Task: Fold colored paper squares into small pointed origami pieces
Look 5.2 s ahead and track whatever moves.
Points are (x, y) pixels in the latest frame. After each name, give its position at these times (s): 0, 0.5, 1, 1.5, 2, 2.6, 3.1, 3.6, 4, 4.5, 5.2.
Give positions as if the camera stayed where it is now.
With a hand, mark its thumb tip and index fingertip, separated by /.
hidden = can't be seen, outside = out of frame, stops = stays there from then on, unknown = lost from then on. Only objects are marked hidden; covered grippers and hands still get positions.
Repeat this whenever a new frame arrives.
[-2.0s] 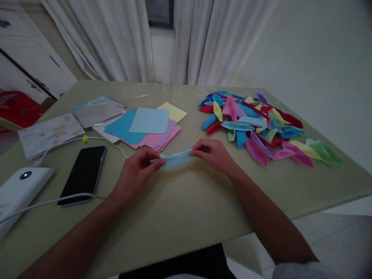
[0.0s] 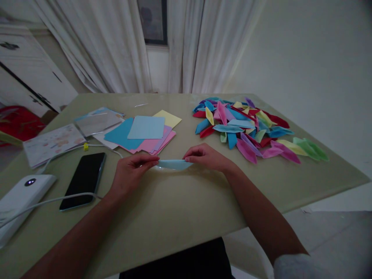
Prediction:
light blue folded paper piece: (173, 164) (173, 164) (171, 169) (165, 161) (170, 164) (171, 164) (169, 161) (171, 170) (171, 169) (165, 185) (170, 190)
left hand: (158, 162)/(157, 158) (157, 161)/(159, 159) (155, 159)/(155, 155) (169, 177)/(173, 166) (169, 178)/(173, 170) (168, 179)/(172, 172) (166, 176)/(171, 170) (165, 171)/(166, 170) (171, 174)/(169, 169) (168, 169)/(169, 169) (172, 171)/(172, 170)
right hand: (184, 160)/(183, 162) (184, 161)/(182, 164) (182, 172)/(179, 174) (175, 169)/(174, 168) (172, 166)/(171, 162) (171, 171)/(168, 159) (171, 166)/(175, 164) (171, 166)/(167, 170) (170, 172)/(170, 168) (170, 174)/(175, 162) (169, 173)/(168, 163)

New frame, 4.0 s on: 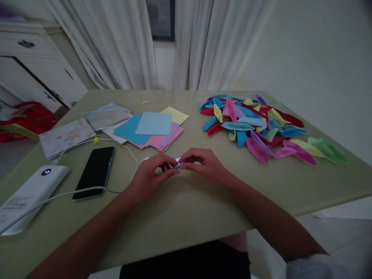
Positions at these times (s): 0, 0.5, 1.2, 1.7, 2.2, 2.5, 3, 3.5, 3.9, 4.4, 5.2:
light blue folded paper piece: (179, 165) (174, 181) (179, 186) (180, 190) (182, 189) (186, 179) (182, 163) (181, 163) (184, 166) stops
left hand: (179, 170)/(177, 165) (177, 165)/(178, 165) (181, 167)/(180, 166) (181, 171)/(177, 166) (177, 164)/(175, 168) (174, 161)/(171, 161) (175, 166)/(172, 161) (173, 164)/(172, 163) (175, 165)/(173, 165) stops
right hand: (179, 168)/(179, 164) (179, 169)/(184, 158) (178, 169)/(176, 159) (177, 171)/(174, 161) (176, 170)/(175, 164) (178, 175)/(174, 160) (181, 167)/(175, 158) (180, 167)/(174, 159) (179, 167)/(173, 161) (180, 170)/(173, 162) (179, 170)/(177, 163)

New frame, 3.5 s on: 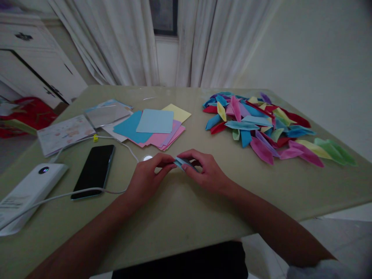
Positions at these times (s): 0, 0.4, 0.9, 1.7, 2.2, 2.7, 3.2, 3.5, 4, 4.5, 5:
light blue folded paper piece: (184, 163) (186, 165) (188, 166) (189, 166) (187, 166) (188, 168) (189, 166) (191, 173) (184, 161) (187, 151) (190, 154)
right hand: (182, 167)/(176, 159) (182, 167)/(176, 160) (182, 170)/(175, 162) (181, 170)/(179, 163) (181, 171)/(178, 163) (181, 171)/(178, 164) (179, 169)/(178, 157) (180, 165)/(179, 161) (182, 166)/(184, 171) (196, 140)/(197, 146) (205, 136)/(203, 151)

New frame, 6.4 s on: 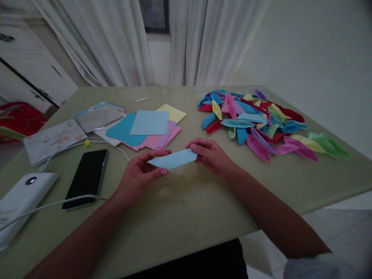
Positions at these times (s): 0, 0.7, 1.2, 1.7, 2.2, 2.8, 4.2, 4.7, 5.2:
light blue folded paper piece: (174, 159) (171, 156) (176, 162) (174, 157) (178, 171) (171, 146) hidden hidden hidden
left hand: (171, 170)/(166, 154) (159, 165)/(158, 151) (162, 166)/(165, 165) (162, 165)/(161, 155) (169, 177)/(169, 170) (161, 151)/(156, 137) (160, 149)/(164, 149) (167, 155)/(154, 167) (171, 157)/(157, 168)
right hand: (190, 145)/(187, 148) (192, 151)/(186, 148) (192, 155)/(191, 157) (191, 153)/(187, 147) (192, 167)/(189, 161) (190, 153)/(184, 152) (218, 118)/(216, 118) (166, 131)/(170, 123) (165, 136)/(166, 120)

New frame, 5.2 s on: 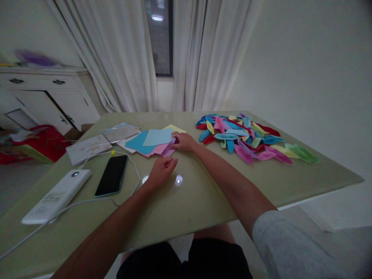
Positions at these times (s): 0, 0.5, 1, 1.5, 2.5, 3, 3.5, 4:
purple paper square: (169, 147) (173, 145) (173, 144) (174, 146) (173, 144) (174, 142) (191, 167) (191, 169)
left hand: (177, 159)/(166, 168) (177, 159)/(166, 167) (177, 159)/(166, 167) (178, 158)/(166, 166) (177, 157)/(168, 167) (177, 158)/(167, 167) (177, 163)/(174, 161) (182, 181)/(185, 164)
right hand: (170, 147)/(171, 135) (178, 137)/(174, 133) (177, 136)/(178, 131) (174, 138)/(175, 135) (177, 131)/(179, 128) (176, 129)/(177, 128) (201, 149)/(201, 148) (200, 148)/(199, 147)

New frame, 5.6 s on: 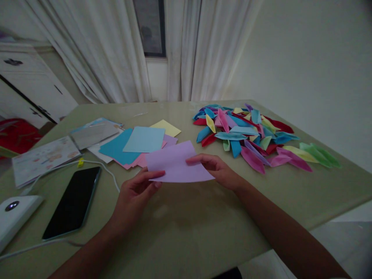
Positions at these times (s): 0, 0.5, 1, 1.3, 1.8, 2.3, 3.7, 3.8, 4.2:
purple paper square: (176, 165) (175, 178) (181, 210) (175, 215) (177, 220) (182, 220) (168, 198) (150, 184) (169, 201)
left hand: (163, 181)/(164, 174) (171, 188)/(165, 167) (179, 196)/(179, 197) (175, 189)/(172, 194) (172, 185)/(173, 180) (170, 186)/(171, 183) (151, 170)/(151, 178) (134, 160)/(133, 167) (154, 171)/(153, 176)
right hand: (196, 174)/(188, 163) (192, 165)/(194, 168) (184, 184)/(180, 167) (182, 190)/(177, 172) (181, 192)/(176, 173) (181, 187)/(178, 170) (184, 186)/(183, 192) (189, 171)/(190, 177) (176, 193)/(179, 200)

